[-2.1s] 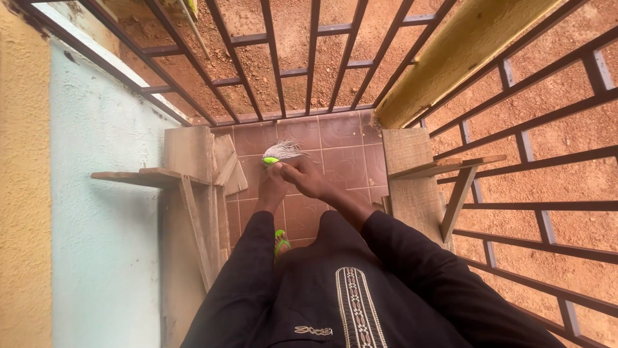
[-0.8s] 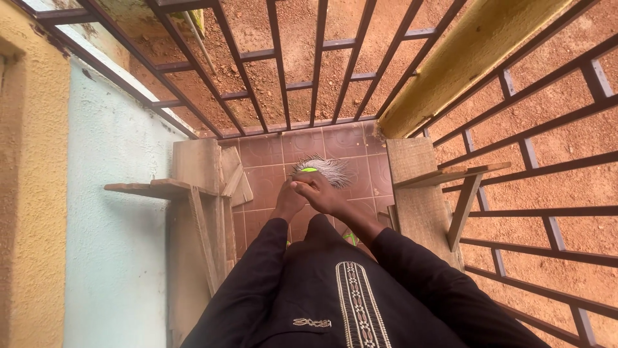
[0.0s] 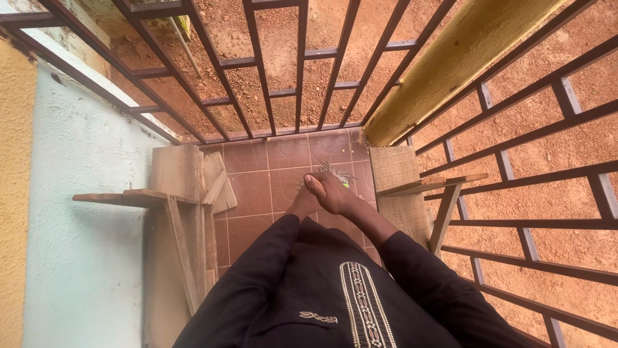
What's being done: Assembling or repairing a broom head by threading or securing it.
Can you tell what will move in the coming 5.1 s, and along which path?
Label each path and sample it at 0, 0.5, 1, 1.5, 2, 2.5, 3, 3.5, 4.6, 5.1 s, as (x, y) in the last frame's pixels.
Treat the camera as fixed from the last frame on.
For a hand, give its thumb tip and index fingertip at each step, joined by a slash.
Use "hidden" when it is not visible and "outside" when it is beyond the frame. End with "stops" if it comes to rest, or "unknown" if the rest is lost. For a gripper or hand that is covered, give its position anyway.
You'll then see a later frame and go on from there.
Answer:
string mop with green collar: (334, 177) (320, 184) (299, 180) (323, 189) (273, 192) (256, 201) (272, 199) (266, 198) (314, 193) (310, 196)
left hand: (328, 193)/(327, 190) (301, 198)/(298, 197) (304, 195)/(296, 189) (321, 208)/(321, 205) (266, 208)/(268, 205) (282, 217)/(280, 217) (306, 216)/(306, 212) (293, 211)/(288, 211) (335, 200)/(332, 197) (346, 199)/(341, 200)
right hand: (307, 177)/(317, 191) (277, 195)/(285, 200) (276, 187)/(287, 201) (294, 202)/(305, 208) (243, 208)/(255, 219) (258, 216)/(264, 232) (288, 214)/(296, 227) (264, 226)/(283, 230) (332, 201)/(336, 210) (336, 202)/(343, 209)

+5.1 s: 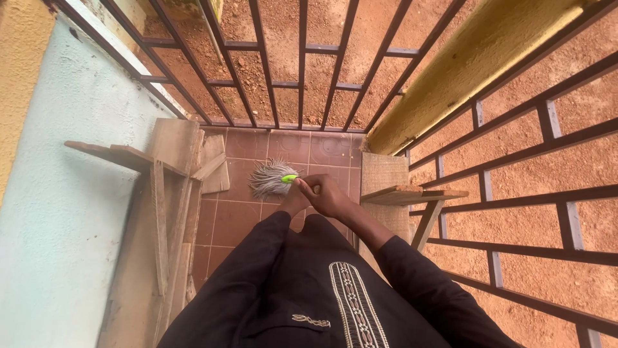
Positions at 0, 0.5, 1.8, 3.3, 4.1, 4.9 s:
string mop with green collar: (280, 179) (307, 166) (261, 153) (285, 177) (279, 166) (283, 164)
left hand: (320, 191)/(315, 192) (311, 188)/(310, 186) (275, 181)/(274, 179) (287, 167)/(286, 168) (305, 170)/(307, 170) (282, 184)/(280, 180)
right hand: (296, 183)/(304, 193) (282, 172)/(292, 182) (228, 149)/(235, 160) (264, 147)/(269, 162) (281, 153)/(288, 172) (255, 166)/(266, 176)

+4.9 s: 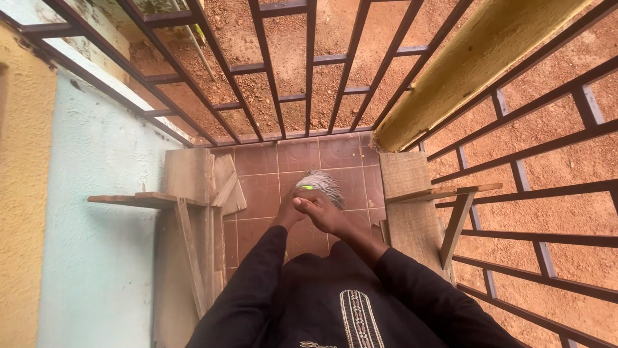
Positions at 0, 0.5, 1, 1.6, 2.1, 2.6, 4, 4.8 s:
string mop with green collar: (315, 187) (279, 192) (346, 189) (262, 190) (309, 178) (338, 161) (351, 178) (263, 190)
left hand: (312, 204)/(309, 200) (307, 191)/(302, 192) (328, 187)/(322, 177) (292, 189)/(288, 190) (330, 187)/(326, 185) (329, 173)/(328, 168) (338, 188)/(339, 188) (294, 180)/(291, 184)
right hand: (297, 200)/(306, 206) (291, 181)/(297, 195) (300, 181)/(314, 192) (271, 186)/(286, 196) (297, 169)/(312, 180) (301, 177)/(314, 184) (295, 195)/(312, 203) (284, 176)/(288, 191)

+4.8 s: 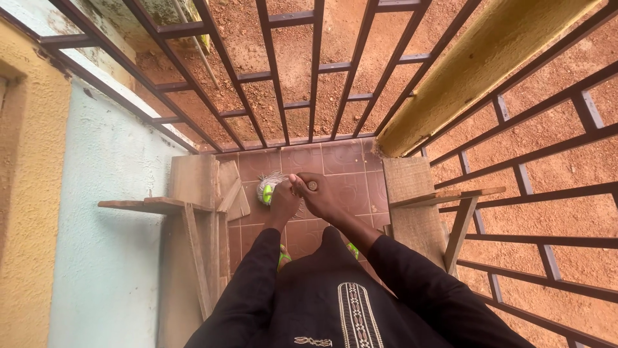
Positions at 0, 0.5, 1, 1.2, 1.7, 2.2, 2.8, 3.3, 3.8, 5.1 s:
string mop with green collar: (270, 191) (299, 195) (367, 190) (357, 189) (277, 192) (325, 199) (343, 204) (332, 215) (359, 208) (328, 226)
left hand: (300, 182)/(297, 186) (335, 181)/(333, 188) (347, 189)/(350, 188) (338, 193)/(333, 192) (304, 188)/(301, 191) (349, 201)/(345, 193) (348, 214)/(344, 211) (358, 211)/(355, 210) (353, 225)/(350, 224) (331, 246)/(329, 239)
right hand: (292, 177)/(295, 192) (318, 173)/(321, 186) (321, 177)/(336, 190) (313, 173)/(330, 187) (296, 181)/(301, 196) (336, 186)/(340, 196) (362, 209)/(367, 222) (367, 214)/(371, 227) (348, 230)/(353, 233) (294, 250)/(302, 253)

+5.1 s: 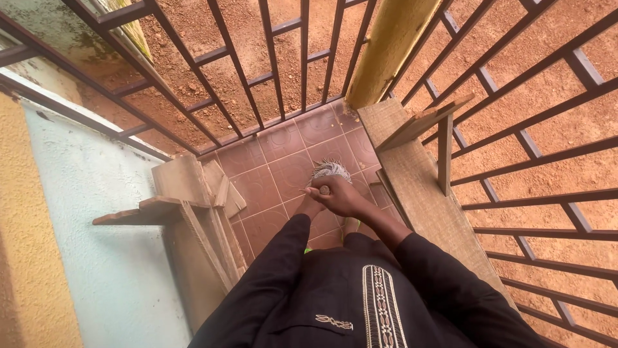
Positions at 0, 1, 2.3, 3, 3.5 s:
string mop with green collar: (329, 173) (336, 179) (283, 182) (298, 162) (289, 184)
left hand: (336, 198)/(333, 193) (362, 165)/(358, 162) (322, 168)/(318, 169) (326, 169)/(323, 170) (314, 170)/(313, 174)
right hand: (306, 192)/(314, 195) (355, 156)/(361, 164) (312, 154)/(325, 171) (310, 158)/(316, 167) (303, 164)/(314, 176)

